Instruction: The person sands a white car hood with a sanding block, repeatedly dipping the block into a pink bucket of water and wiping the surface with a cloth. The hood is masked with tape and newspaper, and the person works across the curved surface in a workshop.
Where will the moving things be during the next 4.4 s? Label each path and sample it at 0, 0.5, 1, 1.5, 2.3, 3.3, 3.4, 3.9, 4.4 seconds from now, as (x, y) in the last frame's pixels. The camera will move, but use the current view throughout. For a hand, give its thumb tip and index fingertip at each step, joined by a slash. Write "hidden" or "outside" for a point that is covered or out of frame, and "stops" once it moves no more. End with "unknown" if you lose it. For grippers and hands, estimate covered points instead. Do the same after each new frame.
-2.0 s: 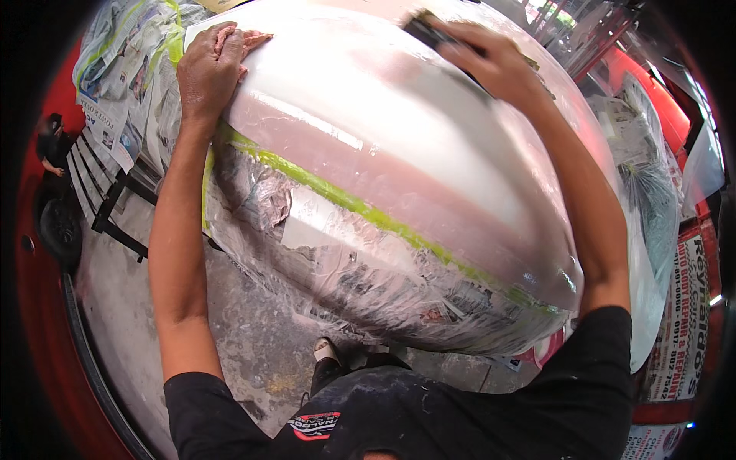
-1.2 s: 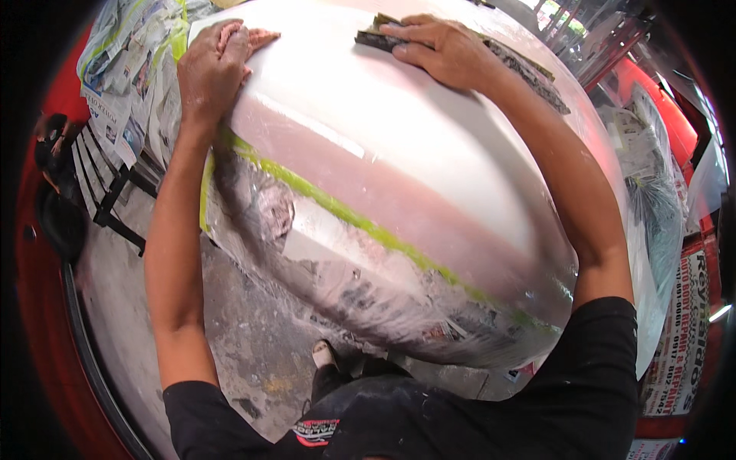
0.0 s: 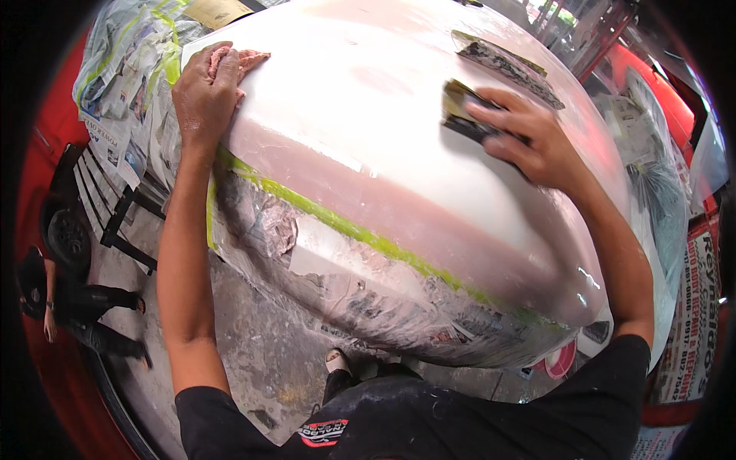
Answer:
black sanding block wrapped in sandpaper: (483, 124) (461, 109) (386, 81) (327, 54) (326, 69) (358, 60) (421, 121) (422, 86) (530, 68)
pink wiping cloth: (239, 62) (240, 61) (243, 55) (249, 53) (255, 50) (248, 57) (235, 63) (244, 59) (322, 49)
left hand: (231, 52)/(227, 44) (229, 50)/(226, 42) (232, 47)/(229, 37) (233, 47)/(238, 46) (237, 45)/(240, 47) (234, 49)/(232, 40) (226, 55)/(221, 46) (236, 51)/(231, 41) (335, 52)/(325, 45)
right hand: (481, 140)/(466, 106) (471, 126)/(448, 95) (401, 99)/(371, 71) (334, 70)/(312, 43) (346, 91)/(316, 70) (372, 86)/(350, 62) (440, 149)/(408, 112) (430, 103)/(407, 74) (539, 67)/(529, 43)

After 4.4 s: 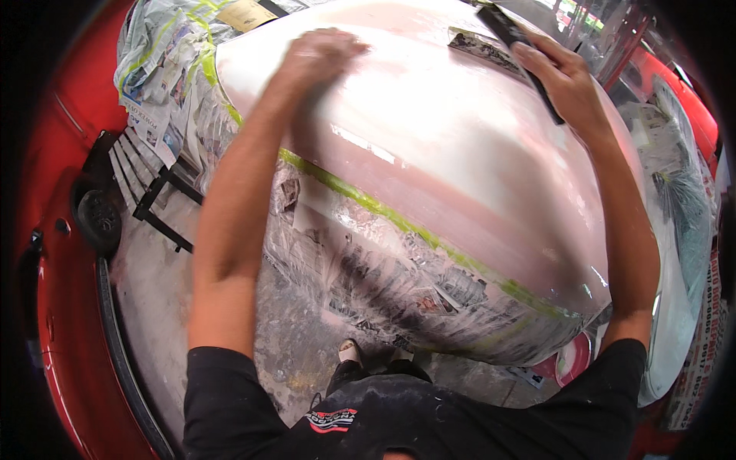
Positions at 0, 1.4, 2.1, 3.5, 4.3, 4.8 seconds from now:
black sanding block wrapped in sandpaper: (517, 55) (397, 77) (454, 88) (420, 46) (441, 101) (377, 72)
pink wiping cloth: (347, 48) (287, 52) (293, 48) (294, 47) (290, 49) (305, 47)
left hand: (357, 51)/(350, 45) (281, 39)/(278, 36) (283, 36)/(278, 32) (285, 34)/(281, 31) (277, 40)/(279, 50) (298, 38)/(296, 45)
right hand: (522, 53)/(517, 35) (411, 94)/(388, 71) (463, 103)/(443, 79) (415, 48)/(410, 32) (450, 116)/(424, 88) (389, 87)/(369, 66)

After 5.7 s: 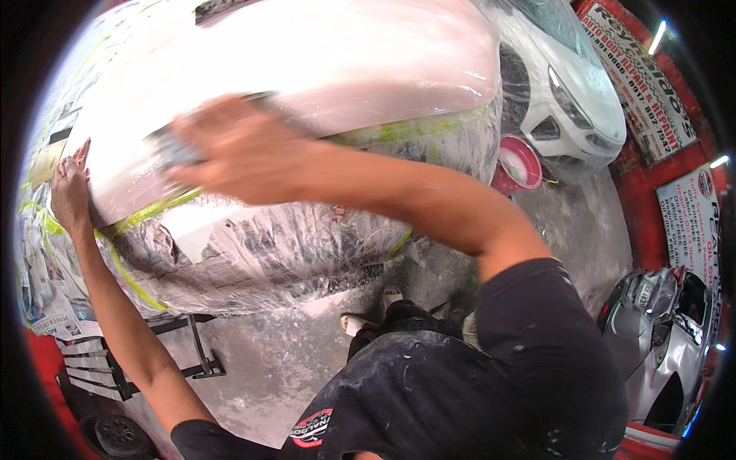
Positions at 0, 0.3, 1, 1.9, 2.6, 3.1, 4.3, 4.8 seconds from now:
black sanding block wrapped in sandpaper: (207, 136) (333, 113) (306, 119) (168, 161) (310, 113) (297, 107) (443, 72) (468, 58)
pink wiping cloth: (79, 159) (82, 155) hidden hidden (66, 182) (65, 186) (62, 187) (66, 181)
left hand: (69, 159)/(71, 159) (81, 159)/(70, 163) (86, 149)/(86, 165) (71, 179)/(68, 175) (60, 190)/(62, 184) (58, 191)/(60, 179) (58, 187)/(60, 174) (63, 190)/(64, 172)
right hand: (196, 180)/(181, 166) (336, 151)/(306, 140) (331, 149)/(290, 145) (199, 176)/(166, 174) (334, 145)/(293, 132) (306, 143)/(274, 125) (431, 90)/(436, 64) (460, 71)/(467, 55)

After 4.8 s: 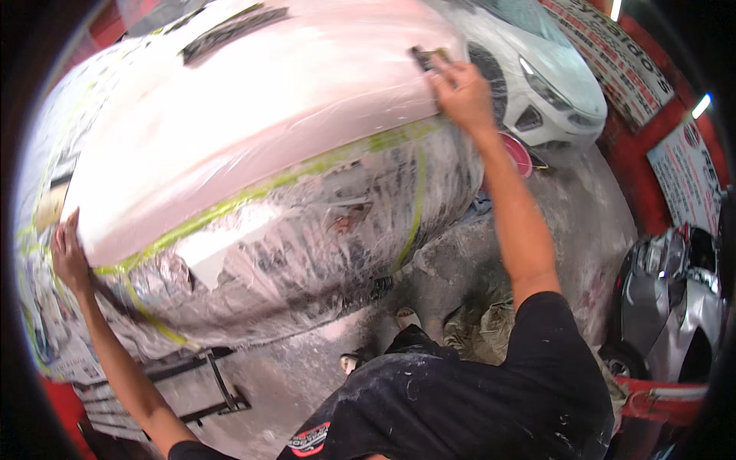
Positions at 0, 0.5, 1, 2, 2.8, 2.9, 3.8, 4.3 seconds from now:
black sanding block wrapped in sandpaper: (435, 62) (348, 60) (325, 88) (409, 61) (447, 81) (441, 95) (500, 104) (499, 104)
pink wiping cloth: (71, 224) (72, 221) (70, 226) (71, 227) (298, 84) (315, 72) stops
left hand: (70, 232)/(70, 214) (70, 229)/(66, 217) (67, 232)/(63, 223) (68, 235)/(70, 216) (307, 85)/(288, 75) (326, 73)/(305, 64) (476, 104)/(440, 58) (432, 134)/(395, 73)
right hand: (429, 76)/(433, 60) (350, 78)/(346, 59) (327, 105)/(320, 77) (388, 80)/(393, 60) (438, 96)/(444, 80) (432, 113)/(436, 90) (501, 102)/(496, 91) (501, 110)/(498, 89)

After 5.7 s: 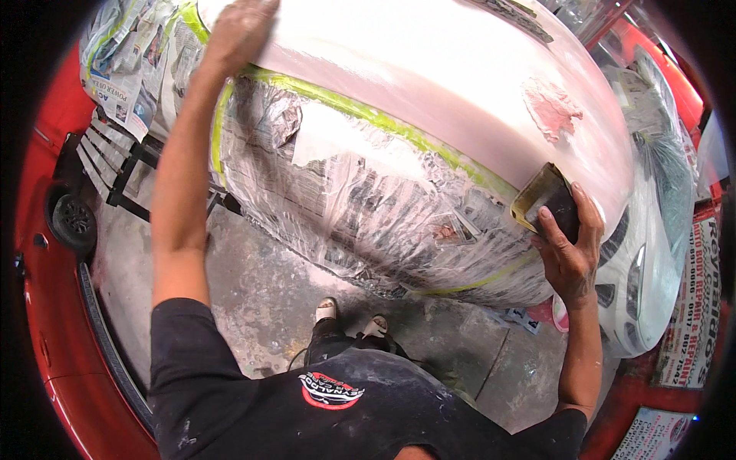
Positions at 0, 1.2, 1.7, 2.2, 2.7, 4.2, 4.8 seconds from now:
black sanding block wrapped in sandpaper: (547, 205) (392, 64) (550, 180) (566, 206) (575, 174) (550, 145) (553, 103)
pink wiping cloth: (552, 109) (552, 109) (552, 109) (552, 109) (552, 109) (524, 73) (397, 10)
left hand: (252, 20)/(251, 15) (252, 5)/outside outside (254, 2)/outside outside (525, 71)/(522, 58) (411, 19)/(402, 10)
right hand: (542, 237)/(541, 209) (369, 100)/(351, 74) (531, 209)/(532, 187) (544, 224)/(550, 197) (566, 201)/(565, 173) (540, 169)/(540, 140) (555, 124)/(549, 98)

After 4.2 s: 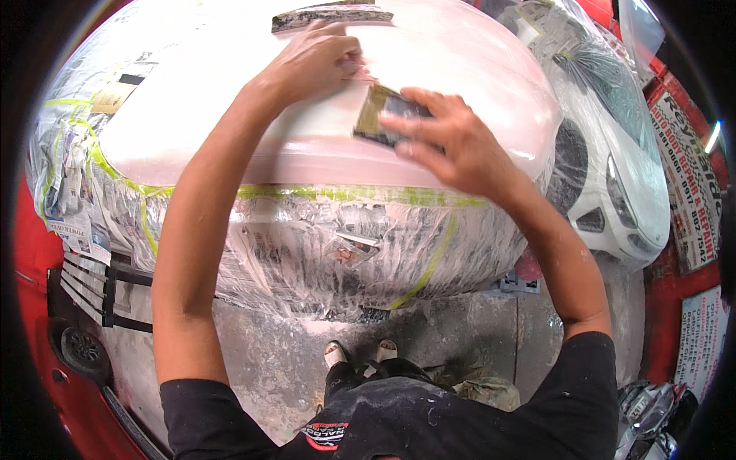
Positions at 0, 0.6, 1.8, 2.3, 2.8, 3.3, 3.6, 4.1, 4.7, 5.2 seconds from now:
black sanding block wrapped in sandpaper: (397, 121) (391, 76) (272, 70) (248, 53) (262, 58) (255, 52) (281, 68) (254, 77) (203, 75) (213, 90)
pink wiping cloth: (352, 67) (218, 84) (132, 117) (138, 109) (136, 114) (136, 112) (135, 114) (134, 114) (133, 111) (128, 120)
left hand: (357, 62)/(353, 52) (241, 82)/(235, 76) (135, 110)/(134, 107) (141, 105)/(140, 100) (138, 111)/(137, 106) (138, 107)/(137, 101) (138, 109)/(137, 104) (137, 108)/(136, 102) (141, 102)/(143, 103) (132, 111)/(133, 109)
right hand: (399, 150)/(383, 122) (403, 95)/(387, 73) (283, 79)/(262, 70) (258, 60)/(240, 52) (266, 62)/(252, 53) (264, 58)/(247, 52) (296, 78)/(271, 69) (265, 83)/(241, 76) (215, 82)/(197, 76) (228, 98)/(211, 94)

